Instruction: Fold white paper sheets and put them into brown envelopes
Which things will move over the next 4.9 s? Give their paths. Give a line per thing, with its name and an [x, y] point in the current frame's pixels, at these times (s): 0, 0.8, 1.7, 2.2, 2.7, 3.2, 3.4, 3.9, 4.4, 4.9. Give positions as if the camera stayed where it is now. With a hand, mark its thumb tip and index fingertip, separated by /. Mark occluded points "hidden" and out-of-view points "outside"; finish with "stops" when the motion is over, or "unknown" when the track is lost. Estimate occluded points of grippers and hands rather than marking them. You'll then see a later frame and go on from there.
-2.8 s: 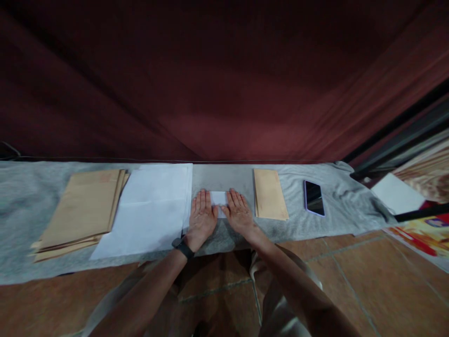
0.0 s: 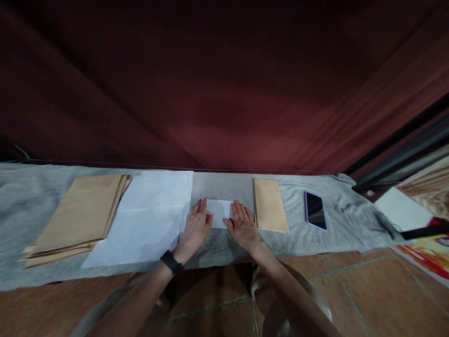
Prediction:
folded white paper sheet: [219, 213] [222, 208] [219, 210] [219, 216] [222, 202] [218, 214] stops
left hand: [209, 214]/[206, 200] [212, 202]/[206, 193] [213, 205]/[208, 201] [216, 212]/[214, 204] [211, 203]/[208, 200] [196, 222]/[210, 222] [196, 223]/[210, 223] [205, 220]/[216, 210] [220, 218]/[218, 204] [219, 220]/[211, 203]
right hand: [227, 220]/[232, 205] [229, 220]/[221, 204] [239, 209]/[239, 209] [236, 209]/[237, 211] [241, 203]/[241, 204] [244, 221]/[233, 222] [243, 213]/[232, 211] [220, 222]/[221, 207] [224, 221]/[226, 206] [230, 220]/[235, 205]

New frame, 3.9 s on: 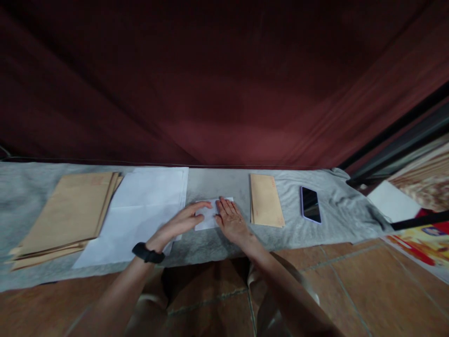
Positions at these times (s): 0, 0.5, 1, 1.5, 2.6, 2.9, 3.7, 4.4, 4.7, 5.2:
left hand: [201, 216]/[212, 206] [217, 214]/[213, 200] [215, 216]/[207, 200] [215, 217]/[207, 201] [218, 227]/[217, 210] [216, 226]/[217, 211] [213, 217]/[212, 202] [216, 216]/[207, 201] [216, 216]/[208, 201] [210, 217]/[207, 202]
right hand: [216, 218]/[217, 203] [220, 216]/[222, 202] [227, 216]/[232, 201] [220, 216]/[223, 202] [225, 212]/[228, 200] [229, 206]/[226, 197] [219, 216]/[220, 202] [221, 218]/[230, 202] [225, 221]/[233, 205] [218, 225]/[224, 208]

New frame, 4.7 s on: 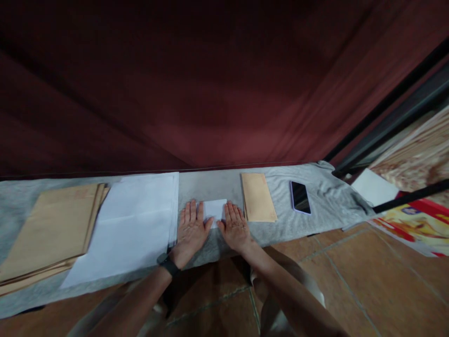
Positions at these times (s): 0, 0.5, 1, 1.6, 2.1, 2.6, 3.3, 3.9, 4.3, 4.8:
folded white paper sheet: [210, 214] [208, 214] [208, 215] [208, 215] [208, 216] [212, 200] [216, 207] [229, 207] [213, 209] [212, 221]
left hand: [211, 218]/[201, 203] [204, 219]/[200, 205] [200, 215]/[199, 203] [196, 206]/[198, 203] [193, 206]/[193, 207] [193, 191]/[196, 196] [204, 209]/[201, 210] [216, 221]/[215, 215] [207, 206]/[211, 211] [201, 207]/[201, 205]
right hand: [219, 221]/[226, 206] [212, 226]/[217, 209] [213, 227]/[222, 209] [212, 227]/[222, 209] [212, 230]/[224, 208] [221, 212]/[217, 204] [227, 204]/[227, 203] [228, 198]/[221, 201] [222, 205]/[223, 207] [219, 210]/[219, 212]

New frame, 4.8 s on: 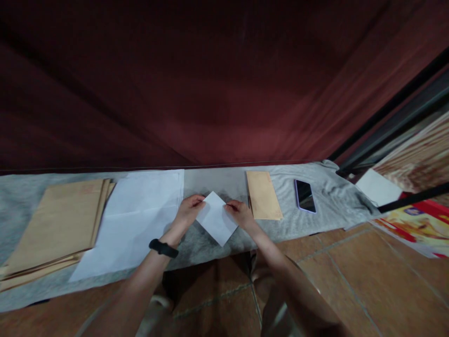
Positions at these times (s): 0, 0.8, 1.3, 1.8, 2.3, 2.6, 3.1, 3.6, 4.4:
folded white paper sheet: [217, 218] [212, 213] [210, 213] [211, 215] [214, 214] [211, 215] [213, 198] [219, 205] [219, 209]
left hand: [208, 204]/[207, 202] [199, 202]/[198, 202] [197, 202]/[199, 201] [220, 212]/[217, 199] [209, 206]/[204, 194] [200, 203]/[199, 194] [198, 190]/[201, 190] [210, 208]/[209, 196] [220, 206]/[218, 194]
right hand: [225, 208]/[225, 210] [231, 206]/[229, 206] [214, 222]/[216, 205] [215, 225]/[220, 207] [217, 234]/[224, 213] [215, 238]/[225, 213] [231, 215]/[224, 206] [229, 213]/[227, 211] [230, 220]/[230, 220]

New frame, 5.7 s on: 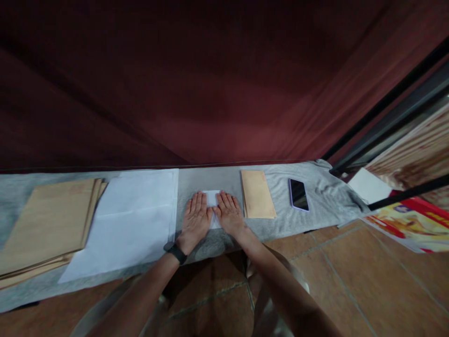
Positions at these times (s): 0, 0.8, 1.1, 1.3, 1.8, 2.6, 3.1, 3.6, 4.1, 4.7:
left hand: [208, 211]/[204, 197] [210, 220]/[199, 203] [210, 228]/[197, 210] [216, 235]/[207, 213] [218, 244]/[209, 222] [214, 227]/[206, 211] [215, 225]/[206, 207] [203, 218]/[203, 203] [207, 225]/[206, 209] [206, 217]/[201, 198]
right hand: [215, 209]/[218, 196] [215, 209]/[219, 195] [215, 209]/[219, 195] [215, 209]/[219, 195] [214, 212]/[218, 197] [225, 207]/[224, 196] [226, 203]/[223, 196] [217, 212]/[215, 201] [222, 214]/[220, 202] [226, 206]/[225, 203]

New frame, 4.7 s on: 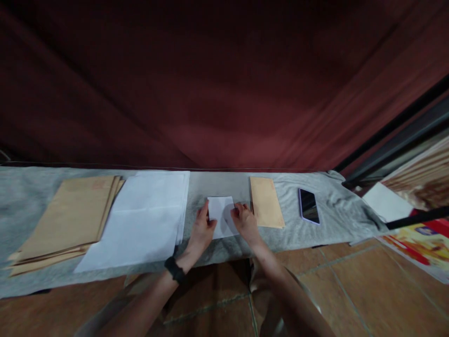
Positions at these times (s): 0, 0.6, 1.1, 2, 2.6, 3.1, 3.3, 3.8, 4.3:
left hand: [214, 220]/[210, 201] [220, 224]/[230, 219] [229, 232]/[230, 217] [216, 231]/[206, 212] [220, 235]/[217, 216] [217, 236]/[213, 217] [218, 237]/[211, 217] [220, 237]/[212, 217] [224, 240]/[210, 217]
right hand: [234, 211]/[233, 208] [242, 200]/[229, 200] [235, 218]/[233, 217] [237, 216]/[238, 217] [233, 216]/[232, 210] [219, 225]/[220, 210] [222, 225]/[224, 209] [231, 218]/[234, 205] [235, 215]/[237, 214]

